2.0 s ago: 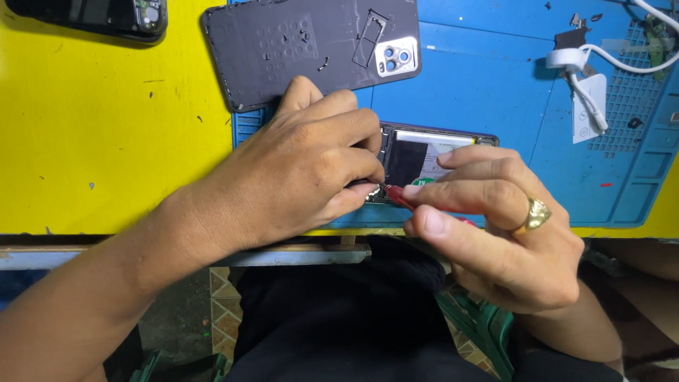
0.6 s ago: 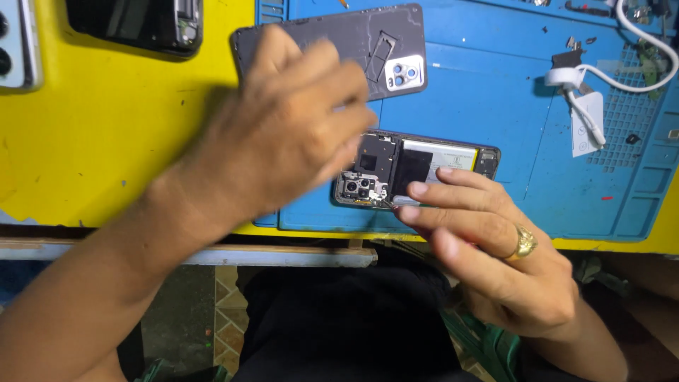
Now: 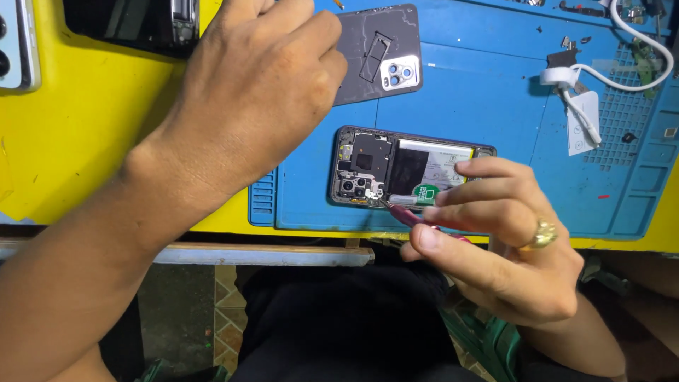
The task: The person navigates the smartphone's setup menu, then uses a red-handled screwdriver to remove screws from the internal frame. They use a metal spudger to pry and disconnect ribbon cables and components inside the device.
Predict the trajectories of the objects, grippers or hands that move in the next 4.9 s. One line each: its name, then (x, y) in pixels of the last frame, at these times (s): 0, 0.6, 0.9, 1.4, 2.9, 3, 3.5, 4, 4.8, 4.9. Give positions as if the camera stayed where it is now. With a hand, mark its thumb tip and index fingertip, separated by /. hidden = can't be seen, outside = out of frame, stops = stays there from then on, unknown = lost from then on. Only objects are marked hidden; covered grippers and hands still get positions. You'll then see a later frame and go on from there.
red-handled precision screwdriver: (426, 226) (423, 222) (422, 215) (416, 212) (424, 147) (418, 145) (424, 133) (429, 134) (414, 127) (410, 119)
left hand: (309, 53)/(307, 86) (321, 46)/(326, 84) (355, 61)/(330, 56) (350, 116)/(357, 112) (365, 139)/(378, 137) (365, 135)/(378, 132) (322, 51)/(303, 82) (312, 41)/(300, 90) (352, 132)/(339, 123) (348, 124)/(345, 121)
right hand: (416, 245)/(417, 230) (418, 236)/(415, 225) (425, 228)/(416, 213) (420, 223)/(412, 213) (435, 148)/(430, 129) (412, 158)/(424, 138) (437, 153)/(439, 111) (434, 142)/(437, 107) (405, 139)/(426, 92) (420, 132)/(423, 81)

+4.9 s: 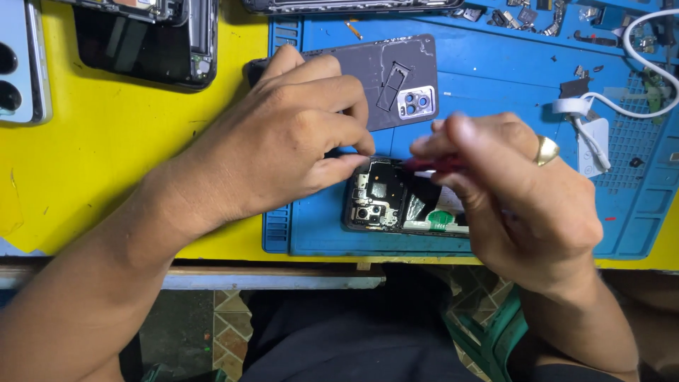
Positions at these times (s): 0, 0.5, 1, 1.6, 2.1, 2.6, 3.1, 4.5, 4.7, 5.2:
red-handled precision screwdriver: (437, 164) (433, 177) (413, 185) (407, 172) (406, 176) (423, 186) (414, 204) (406, 186) (410, 186) (403, 186)
left hand: (366, 155)/(364, 153) (366, 165)/(364, 161) (366, 174)/(367, 168) (329, 81)/(316, 90) (345, 92)/(336, 131) (362, 154)/(339, 147) (359, 176)/(360, 175) (315, 78)/(296, 89) (305, 50)/(301, 92) (362, 165)/(340, 161)
right hand: (445, 175)/(453, 131) (441, 186)/(477, 152) (443, 177)/(432, 159) (409, 195)/(410, 162) (401, 193)/(407, 166) (441, 196)/(466, 163) (442, 203)/(444, 195) (424, 195)/(411, 176) (424, 191)/(408, 173) (412, 199)/(405, 176)

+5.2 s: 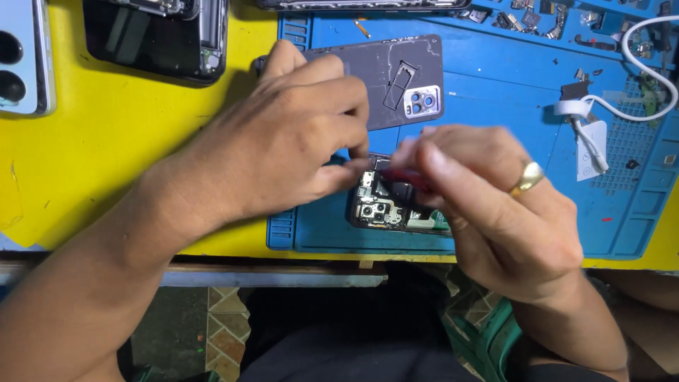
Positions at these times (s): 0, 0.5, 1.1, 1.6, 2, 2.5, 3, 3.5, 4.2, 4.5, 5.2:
red-handled precision screwdriver: (416, 178) (411, 182) (421, 225) (404, 238) (407, 232) (406, 227) (398, 227) (391, 227) (410, 256) (406, 275) (404, 267)
left hand: (369, 159)/(347, 155) (373, 177)/(355, 170) (363, 203)/(357, 196) (354, 204)/(338, 211) (337, 119)/(332, 113) (303, 60)/(289, 82) (318, 75)/(306, 83) (349, 207)/(338, 201) (357, 218)/(348, 220) (349, 229)/(356, 225) (331, 143)/(327, 140)
right hand: (424, 191)/(419, 167) (418, 190)/(419, 165) (434, 228)/(464, 218) (430, 278)/(414, 240) (415, 248)/(419, 226) (420, 232)/(419, 210) (400, 239)/(398, 219) (401, 232)/(395, 219) (409, 258)/(434, 252) (415, 282)/(415, 277) (412, 281)/(408, 268)

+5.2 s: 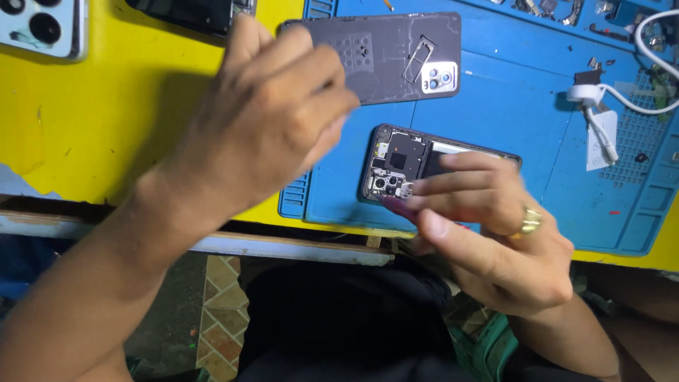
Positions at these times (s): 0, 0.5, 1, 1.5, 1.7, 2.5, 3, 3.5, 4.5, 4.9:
red-handled precision screwdriver: (418, 219) (418, 210) (419, 207) (414, 211) (419, 210) (461, 231) (452, 230) (453, 227) (447, 215) (450, 220)
left hand: (348, 110)/(346, 104) (351, 18)/(346, 50) (378, 114)/(360, 113) (361, 195)/(359, 194) (366, 199)/(360, 194) (392, 204)/(396, 205) (386, 175)/(392, 170) (345, 37)/(353, 48) (386, 195)/(379, 191) (386, 193)/(381, 195)
right hand: (425, 236)/(423, 216) (423, 227)/(412, 203) (412, 218)/(414, 196) (416, 218)/(403, 200) (416, 215)/(416, 198) (471, 250)/(471, 231) (440, 254)/(451, 234) (443, 248)/(459, 222) (455, 223)/(458, 199) (466, 222)/(484, 209)

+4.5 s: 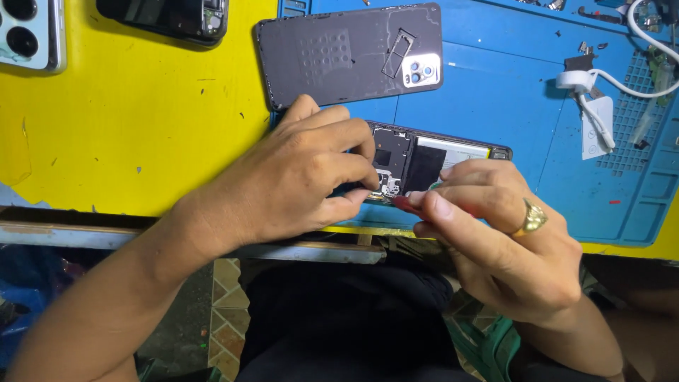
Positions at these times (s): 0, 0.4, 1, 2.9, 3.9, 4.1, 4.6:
red-handled precision screwdriver: (424, 213) (426, 218) (419, 229) (411, 212) (408, 213) (407, 214) (568, 162)
left hand: (370, 194)/(363, 189) (370, 191)/(365, 194) (363, 191)/(364, 197) (364, 31)/(341, 30) (351, 29)/(351, 43) (353, 37)/(347, 45) (354, 43)/(348, 47)
right hand: (433, 221)/(433, 196) (445, 219)/(457, 207) (419, 247)/(422, 233) (413, 232)/(414, 214) (405, 249)/(395, 237) (394, 250)/(395, 217) (551, 165)/(585, 147)

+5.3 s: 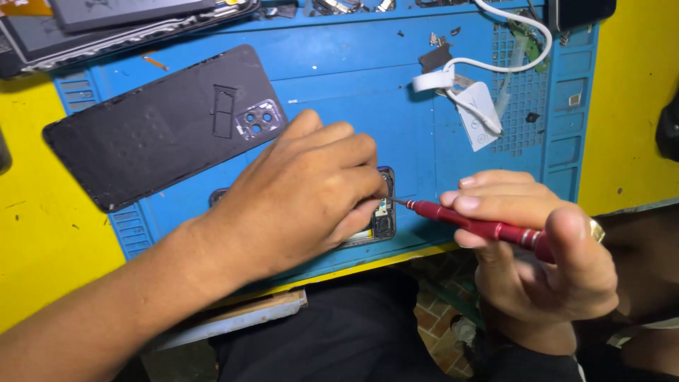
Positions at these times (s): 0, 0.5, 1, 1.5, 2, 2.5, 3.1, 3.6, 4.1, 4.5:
red-handled precision screwdriver: (483, 227) (477, 237) (450, 251) (455, 239) (448, 239) (448, 243) (446, 244) (459, 278) (433, 289) (436, 279)
left hand: (379, 204)/(367, 197) (398, 210)/(388, 210) (387, 219)/(386, 222) (204, 88)/(184, 74) (192, 110)/(187, 137) (333, 171)/(314, 168) (374, 216)/(373, 218) (386, 238)/(385, 236) (374, 245)/(378, 242) (244, 109)/(246, 100)
right hand: (477, 225)/(572, 219) (476, 236)/(554, 233) (469, 275)/(467, 269) (465, 245)/(491, 229) (454, 241)/(477, 226) (437, 240)/(466, 232) (443, 241)/(464, 232) (448, 278)/(502, 287) (428, 295)/(440, 305) (446, 280)/(456, 277)

